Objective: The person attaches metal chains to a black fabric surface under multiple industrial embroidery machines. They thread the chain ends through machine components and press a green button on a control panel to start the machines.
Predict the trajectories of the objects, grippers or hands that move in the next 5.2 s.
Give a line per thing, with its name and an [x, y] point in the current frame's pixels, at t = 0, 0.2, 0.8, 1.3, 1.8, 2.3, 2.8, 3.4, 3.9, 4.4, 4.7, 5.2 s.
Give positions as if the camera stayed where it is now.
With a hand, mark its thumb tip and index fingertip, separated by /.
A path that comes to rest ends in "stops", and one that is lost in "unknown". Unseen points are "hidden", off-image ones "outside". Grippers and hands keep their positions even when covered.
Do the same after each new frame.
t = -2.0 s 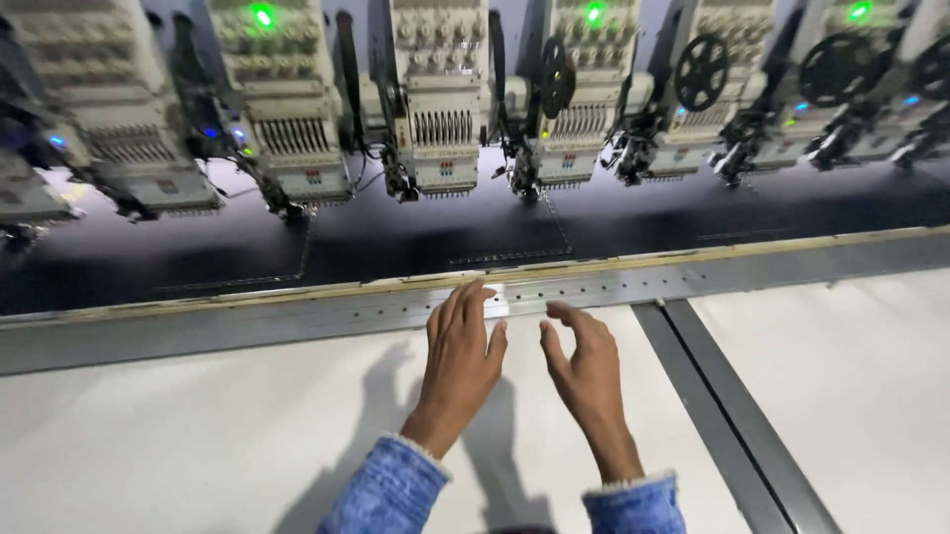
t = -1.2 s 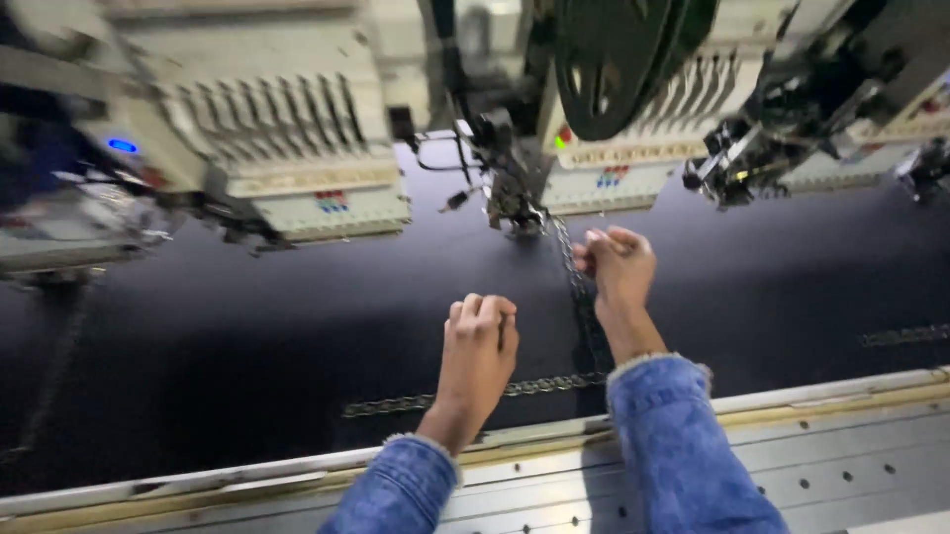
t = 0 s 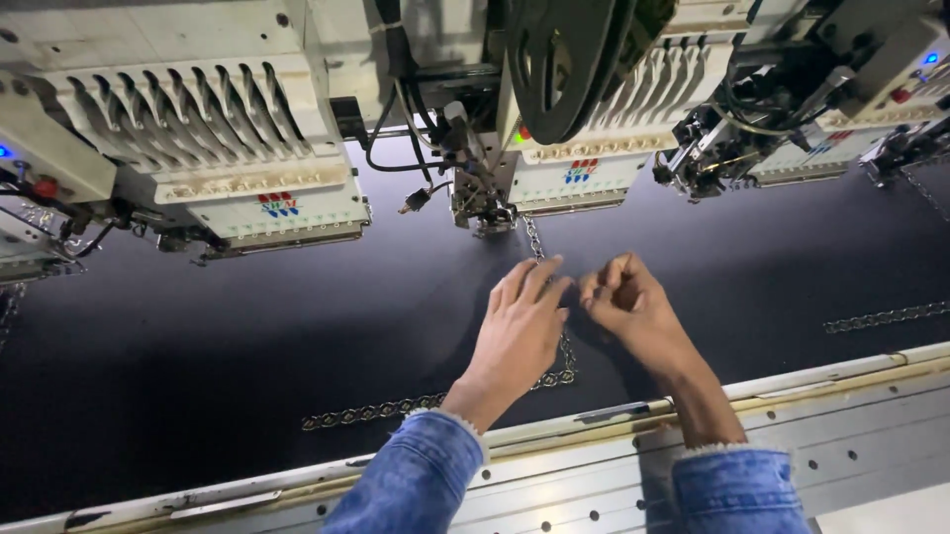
left hand: [559, 314]/[567, 285] [569, 316]/[566, 314] [542, 296]/[552, 289] [410, 321]/[405, 311] [368, 385]/[355, 389] [151, 443]/[180, 428] [253, 509]/[282, 493] outside outside outside outside outside
right hand: [582, 301]/[603, 285] [581, 271]/[601, 263] [549, 210]/[543, 215] [517, 295]/[512, 286] [426, 354]/[397, 313] [335, 473]/[324, 469] [262, 460]/[260, 454] [43, 474]/[54, 462] outside/[10, 444] outside/[15, 447] outside outside/[6, 444]

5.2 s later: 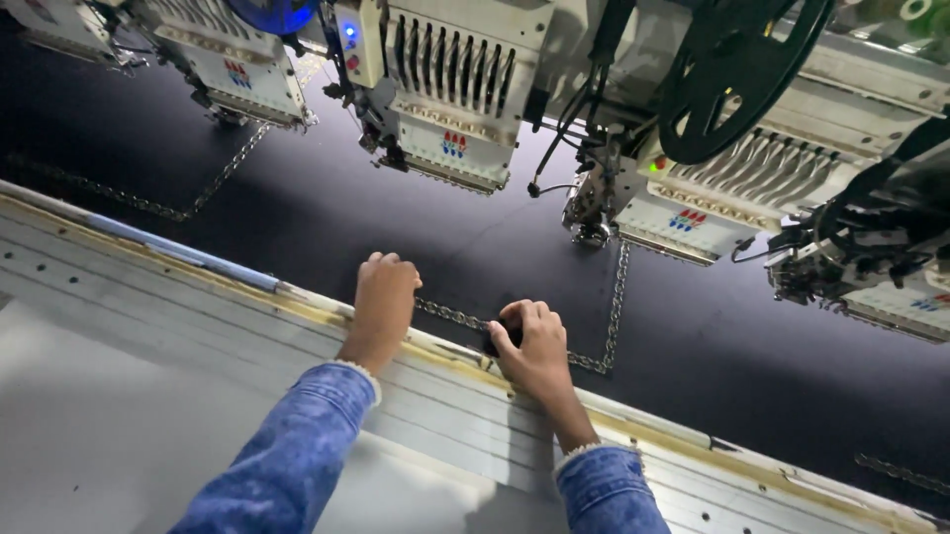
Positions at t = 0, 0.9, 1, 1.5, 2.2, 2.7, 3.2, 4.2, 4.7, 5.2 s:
left hand: [418, 280]/[413, 283] [423, 281]/[424, 286] [427, 283]/[429, 285] [439, 276]/[439, 279] [435, 272]/[429, 269] [452, 256]/[449, 258] [501, 224]/[496, 221] [446, 268]/[457, 276] [400, 250]/[392, 248] [609, 248]/[627, 258]
right hand: [490, 324]/[504, 316] [480, 326]/[504, 314] [476, 327]/[502, 312] [480, 333]/[505, 316] [480, 340]/[502, 322] [476, 339]/[500, 319] [476, 340]/[498, 320] [505, 335]/[510, 318] [646, 253]/[644, 258] [636, 243]/[638, 245]

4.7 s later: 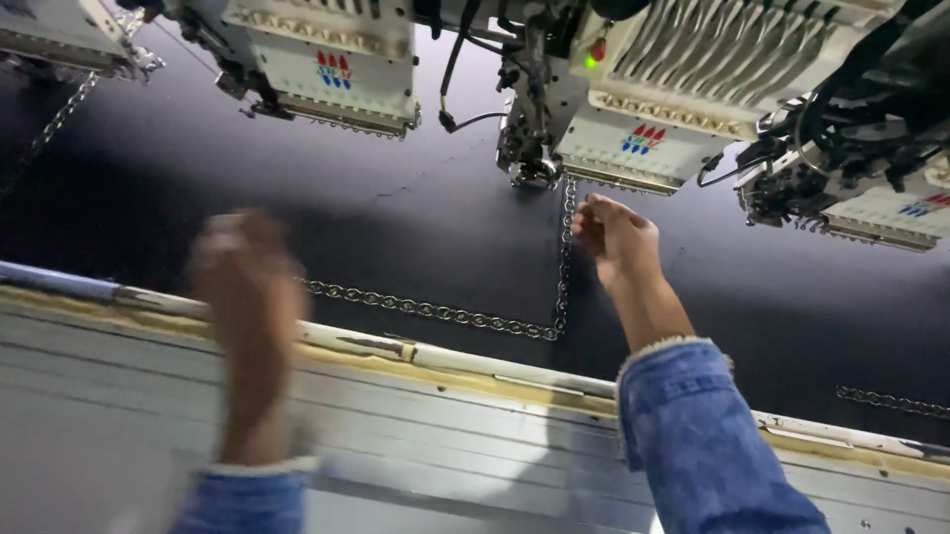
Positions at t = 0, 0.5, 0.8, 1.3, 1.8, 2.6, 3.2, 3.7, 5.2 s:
left hand: [261, 230]/[249, 228] [547, 194]/[569, 203] [548, 207]/[568, 219] [568, 218]/[581, 220] [550, 214]/[569, 214] [567, 219]/[584, 220] [591, 286]/[605, 301] [545, 264]/[559, 261] [371, 248]/[385, 258]
right hand: [591, 195]/[589, 201] [581, 183]/[583, 185] [588, 188]/[589, 193] [600, 208]/[596, 211] [591, 188]/[590, 192] [578, 276]/[580, 282] [606, 186]/[600, 196] [595, 170]/[589, 174] [404, 262]/[403, 220]

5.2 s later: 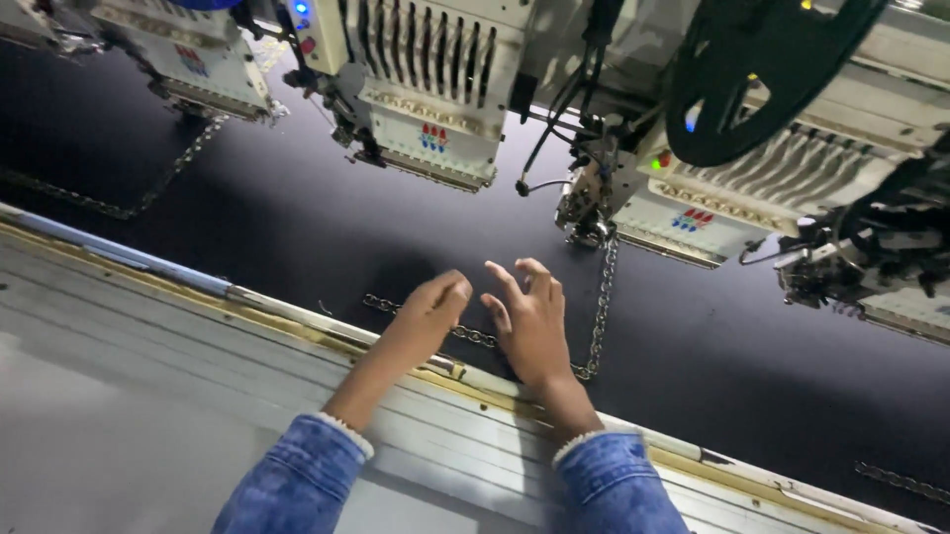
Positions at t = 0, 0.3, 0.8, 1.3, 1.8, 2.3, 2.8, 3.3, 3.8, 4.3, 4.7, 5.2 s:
left hand: [469, 287]/[474, 295] [468, 264]/[468, 269] [440, 277]/[445, 288] [643, 289]/[636, 284] [731, 366]/[742, 366] [675, 325]/[671, 313] [645, 318]/[660, 311] [664, 314]/[658, 308] [656, 317]/[657, 318] [676, 318]/[669, 317] [668, 312]/[666, 313] [659, 320]/[661, 318]
right hand: [491, 301]/[494, 267] [509, 300]/[502, 289] [530, 360]/[519, 354] [747, 423]/[734, 393] [812, 459]/[781, 426] [842, 474]/[811, 433] [813, 478]/[792, 441] [798, 473]/[786, 439] [798, 478]/[786, 444] [726, 429]/[727, 393] [712, 430]/[719, 383] [728, 449]/[723, 395]

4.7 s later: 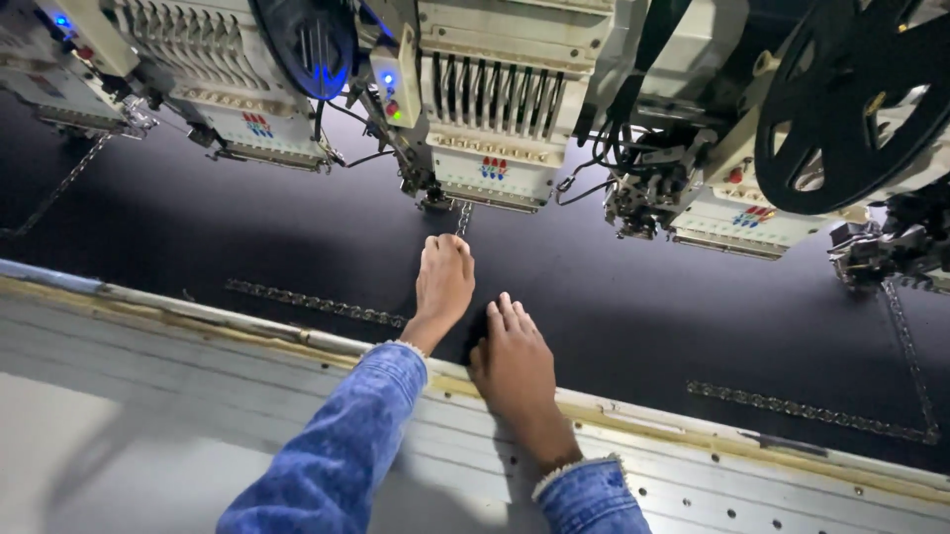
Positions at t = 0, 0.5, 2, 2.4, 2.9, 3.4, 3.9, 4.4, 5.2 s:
thin black thread: hidden hidden hidden hidden hidden [556, 331] [578, 342] [574, 392] hidden
left hand: [460, 252]/[459, 254] [458, 261]/[458, 260] [572, 369]/[536, 299] [669, 407]/[637, 340] [572, 342]/[569, 331] [573, 317]/[585, 322] [598, 327]/[605, 335] [602, 365]/[591, 385] [132, 236]/[149, 233]
right hand: [480, 349]/[489, 307] [486, 362]/[492, 318] [650, 404]/[659, 380] [669, 407]/[663, 383] [694, 396]/[681, 377] [686, 375]/[682, 372] [692, 399]/[661, 401] [618, 354]/[585, 361] [328, 309]/[330, 304]

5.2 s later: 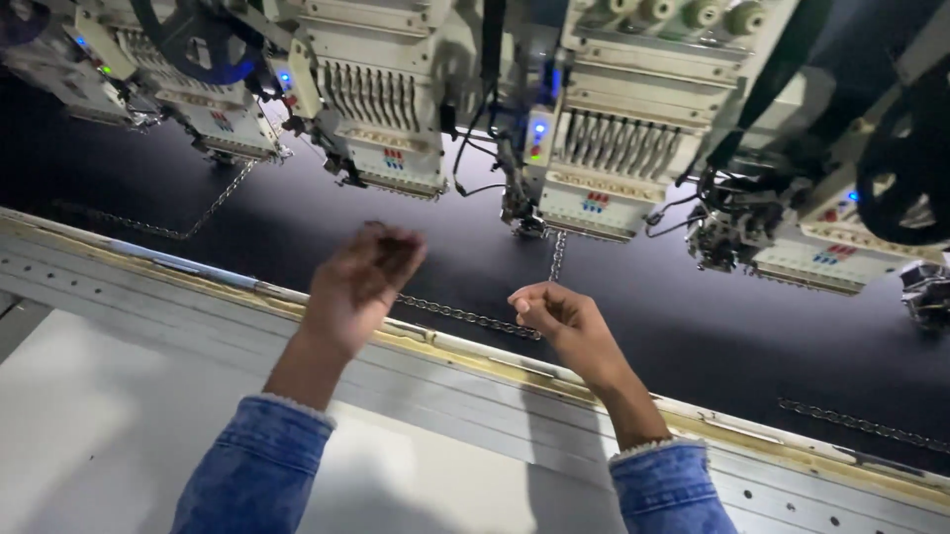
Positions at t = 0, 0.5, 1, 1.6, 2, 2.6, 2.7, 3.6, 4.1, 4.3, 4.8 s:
thin black thread: hidden hidden hidden hidden hidden hidden hidden [488, 288] [453, 283] [383, 265] [320, 275]
left hand: [381, 237]/[391, 236] [413, 260]/[425, 262] [360, 284]/[364, 289] [378, 310]/[361, 305] [407, 293]/[408, 300] [442, 285]/[445, 311] [437, 278]/[436, 309] [477, 290]/[483, 295] [432, 283]/[446, 281] [389, 270]/[393, 259] [327, 275]/[335, 263]
right hand: [518, 304]/[512, 301] [461, 276]/[452, 269] [493, 308]/[485, 305] [453, 322]/[444, 317] [484, 319]/[480, 316] [452, 275]/[443, 282] [462, 262]/[453, 266] [498, 297]/[488, 297] [464, 279]/[463, 288] [426, 260]/[425, 267] [391, 171]/[405, 164]

